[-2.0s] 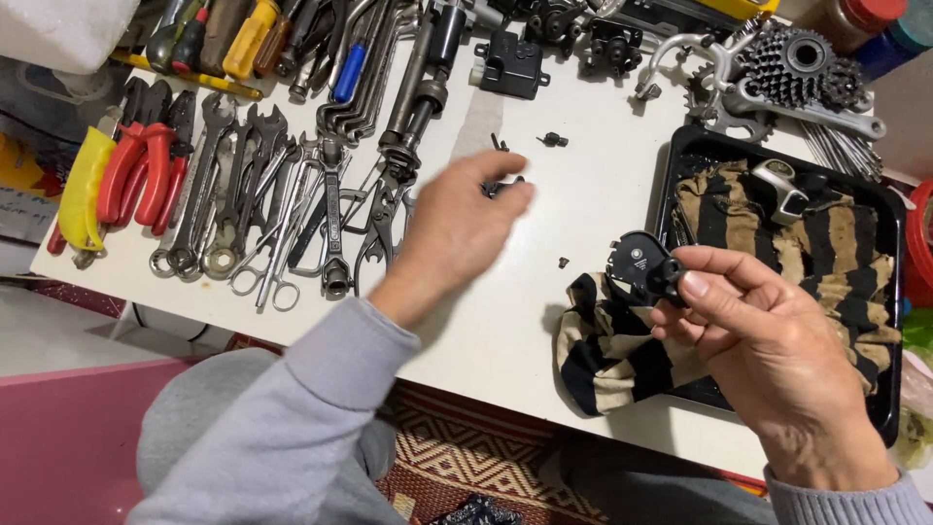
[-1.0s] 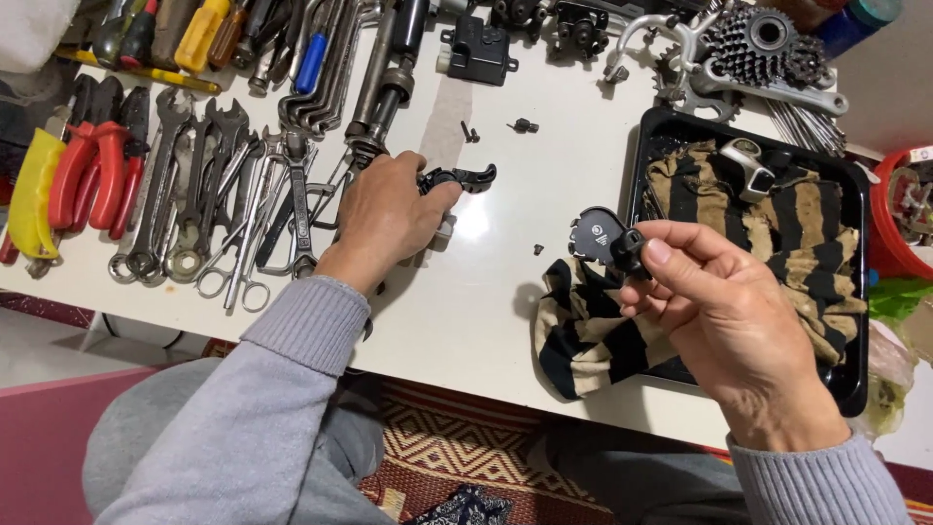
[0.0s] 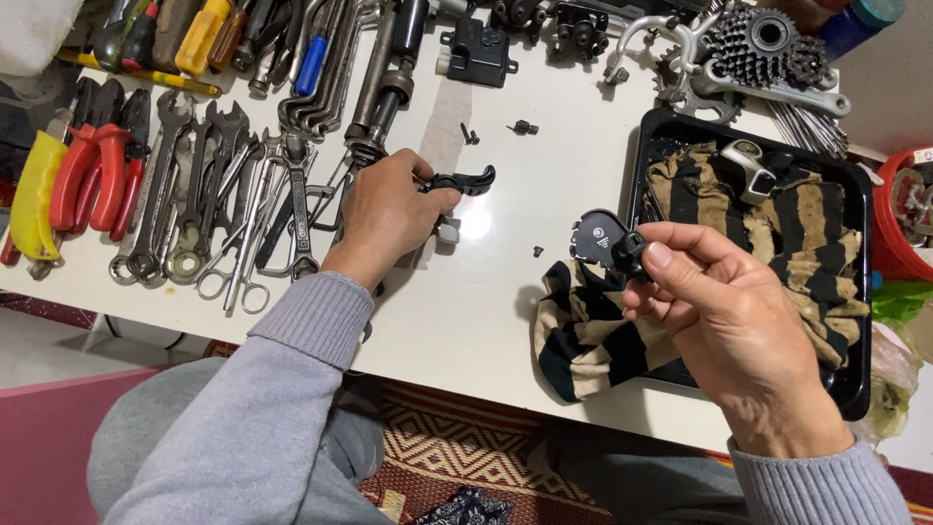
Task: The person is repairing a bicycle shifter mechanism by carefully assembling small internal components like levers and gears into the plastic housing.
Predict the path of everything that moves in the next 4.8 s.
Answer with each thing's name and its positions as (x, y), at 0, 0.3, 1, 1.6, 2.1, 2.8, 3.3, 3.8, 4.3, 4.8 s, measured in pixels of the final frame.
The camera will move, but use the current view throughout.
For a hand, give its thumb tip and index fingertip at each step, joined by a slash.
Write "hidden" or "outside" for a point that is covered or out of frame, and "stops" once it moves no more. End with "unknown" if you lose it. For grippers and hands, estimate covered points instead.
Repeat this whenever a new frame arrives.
round black shifter housing plate: (605, 242) (602, 242) (598, 241) (600, 236) (602, 231) (606, 240) (621, 247) (632, 248) (629, 258) (641, 276)
left hand: (456, 193)/(428, 179) (461, 198)/(431, 185) (464, 208)/(449, 196) (460, 199)/(437, 179) (506, 206)/(490, 190) (494, 283)/(521, 245) (500, 266)/(521, 259) (503, 260)/(526, 260) (590, 210)/(594, 214) (629, 261)/(637, 254)
right hand: (650, 253)/(643, 234) (647, 253)/(641, 234) (643, 251)/(634, 235) (640, 254)/(636, 236) (624, 267)/(634, 232) (633, 272)/(640, 251) (651, 275)/(655, 262) (663, 277)/(674, 258) (659, 284)/(671, 258) (648, 286)/(661, 260)

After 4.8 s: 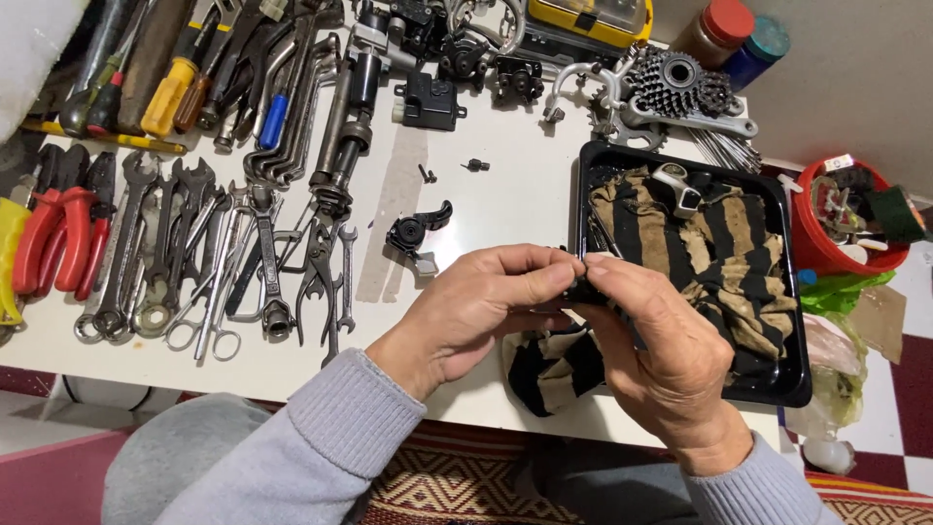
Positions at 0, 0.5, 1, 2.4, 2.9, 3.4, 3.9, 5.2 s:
round black shifter housing plate: (577, 287) (573, 279) (567, 281) (555, 275) (551, 276) (549, 276) stops
left hand: (566, 275)/(575, 269) (571, 271)/(577, 265) (577, 268)/(588, 263) (546, 284)/(576, 235) (545, 279)/(572, 236) (542, 281)/(570, 240) (542, 281)/(569, 241) (536, 283)/(554, 248)
right hand: (584, 296)/(589, 271) (570, 283)/(583, 272) (572, 284)/(585, 273) (573, 295)/(577, 297) (573, 292)/(577, 291) (568, 297)/(568, 297) (568, 291)/(571, 298) (564, 299)/(569, 286)

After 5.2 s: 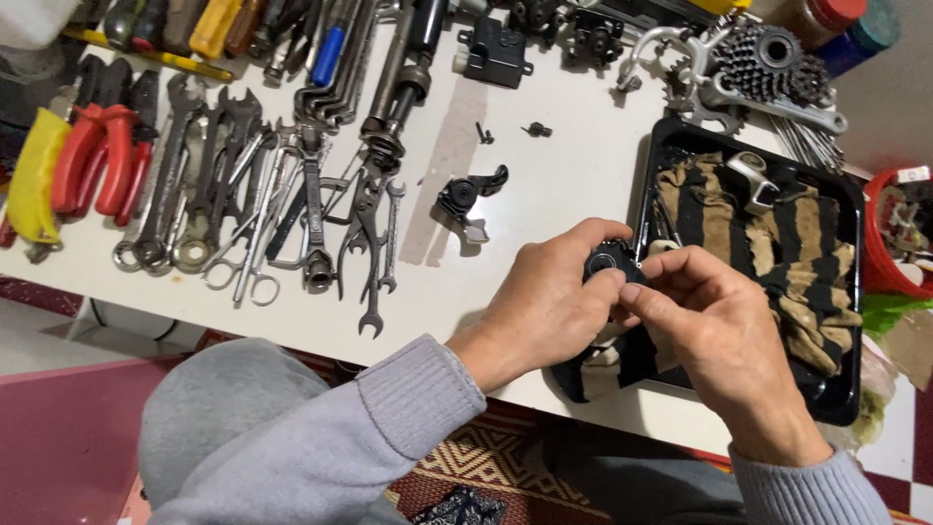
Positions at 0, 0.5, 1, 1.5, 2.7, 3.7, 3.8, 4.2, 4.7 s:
round black shifter housing plate: (611, 265) (598, 262) (598, 261) (601, 255) (591, 252) (555, 226) stops
left hand: (611, 272)/(629, 235) (607, 270)/(601, 233) (582, 237)/(560, 194) (472, 210)/(436, 184) (460, 233)/(464, 170) (469, 239)/(465, 179) (467, 236)/(464, 178) (479, 214)/(457, 173) (476, 212)/(460, 178)
right hand: (630, 291)/(636, 278) (611, 295)/(613, 280) (612, 288)/(624, 274) (618, 284)/(632, 271) (602, 289)/(622, 272) (557, 257)/(573, 258) stops

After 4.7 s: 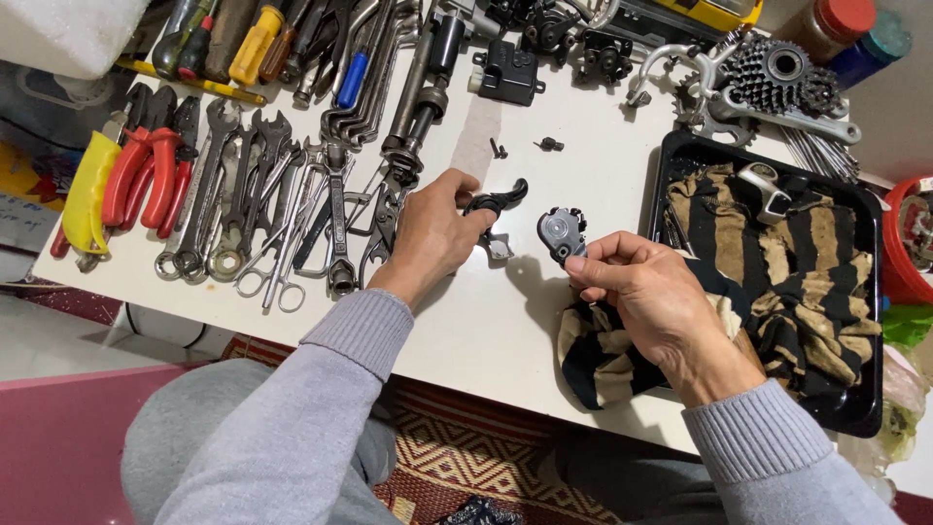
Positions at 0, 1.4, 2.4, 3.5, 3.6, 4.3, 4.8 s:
round black shifter housing plate: (561, 233) (548, 267) hidden hidden hidden hidden hidden
black shifter lever assembly with grey tab: (487, 207) (493, 219) (559, 267) (564, 265) (563, 264) (561, 279) (562, 277)
left hand: (489, 220)/(473, 189) (489, 229)/(478, 205) (555, 260)/(548, 239) (561, 286)/(557, 240) (562, 285)/(557, 237) (563, 281)/(565, 256) (564, 274)/(567, 253)
right hand: (565, 260)/(581, 263) (557, 291)/(569, 291) (584, 279)/(585, 237) (592, 268)/(588, 256) (592, 267)/(588, 255) (591, 276)/(581, 267) (594, 270)/(582, 249)

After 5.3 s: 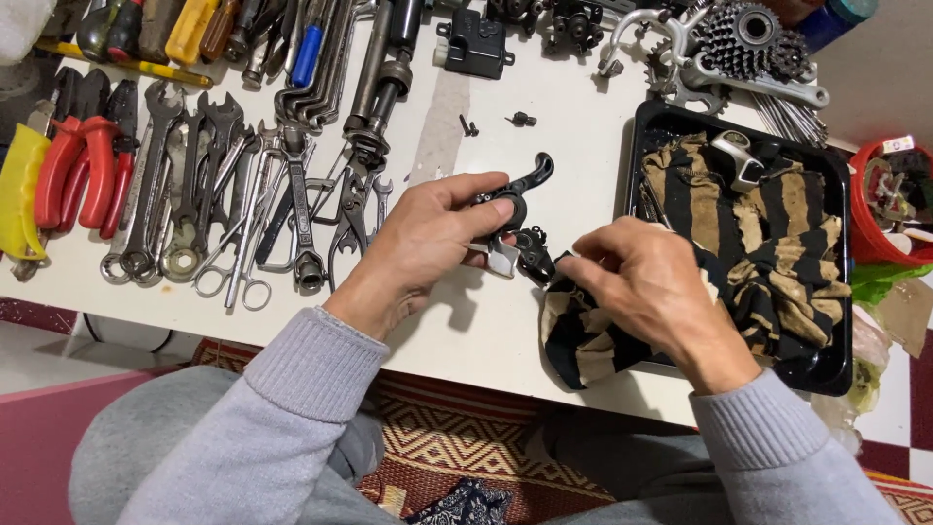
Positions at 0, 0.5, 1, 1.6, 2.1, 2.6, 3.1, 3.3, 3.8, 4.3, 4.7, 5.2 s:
round black shifter housing plate: (534, 257) (532, 252) (550, 232) (571, 214) (561, 216) (558, 218) (557, 223) (552, 231) (555, 236) (568, 233) (577, 233) (583, 260)
black shifter lever assembly with grey tab: (504, 209) (505, 204) (503, 202) (507, 203) (513, 203) (513, 205) (517, 208) (519, 209) (529, 219) (533, 224) (537, 232) (529, 264)
left hand: (512, 208)/(504, 183) (508, 199)/(499, 179) (506, 193)/(498, 177) (498, 187)/(500, 171) (506, 194)/(501, 173) (513, 199)/(515, 175) (516, 199)/(518, 179) (518, 203)/(520, 183) (529, 211)/(533, 191) (532, 211)/(539, 191) (537, 211)/(549, 196) (555, 245)/(551, 234)
right hand: (574, 260)/(579, 247) (544, 272)/(556, 268) (565, 258)/(575, 258) (579, 253)/(587, 253) (576, 260)/(586, 250) (572, 265)/(579, 259) (562, 270)/(576, 262) (563, 274)/(578, 233) (557, 260)/(579, 255) (567, 256)/(585, 262) (583, 259)/(596, 243) (603, 276)/(618, 263)

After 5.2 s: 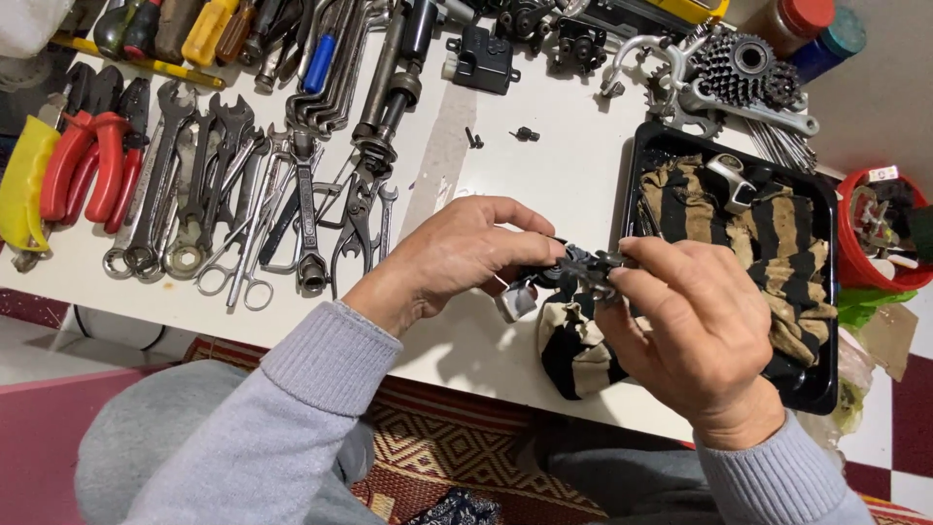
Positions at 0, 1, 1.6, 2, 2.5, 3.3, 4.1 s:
round black shifter housing plate: (588, 270) (607, 287) (625, 269) (639, 256) (633, 256) (618, 245) (625, 244)
black shifter lever assembly with grey tab: (534, 273) (551, 277) (560, 268) (571, 266) (572, 263) (578, 249) (583, 240)
left hand: (560, 255)/(555, 244) (573, 264)/(576, 261) (572, 255)/(576, 252) (577, 258)/(588, 243) (577, 251)/(588, 236) (580, 240)/(574, 224) (584, 229)/(585, 215)
right hand: (605, 286)/(620, 274) (624, 316)/(637, 289) (625, 275)/(650, 275) (643, 265)/(668, 263) (647, 259)/(670, 252) (634, 256)/(646, 250) (651, 260)/(677, 249)

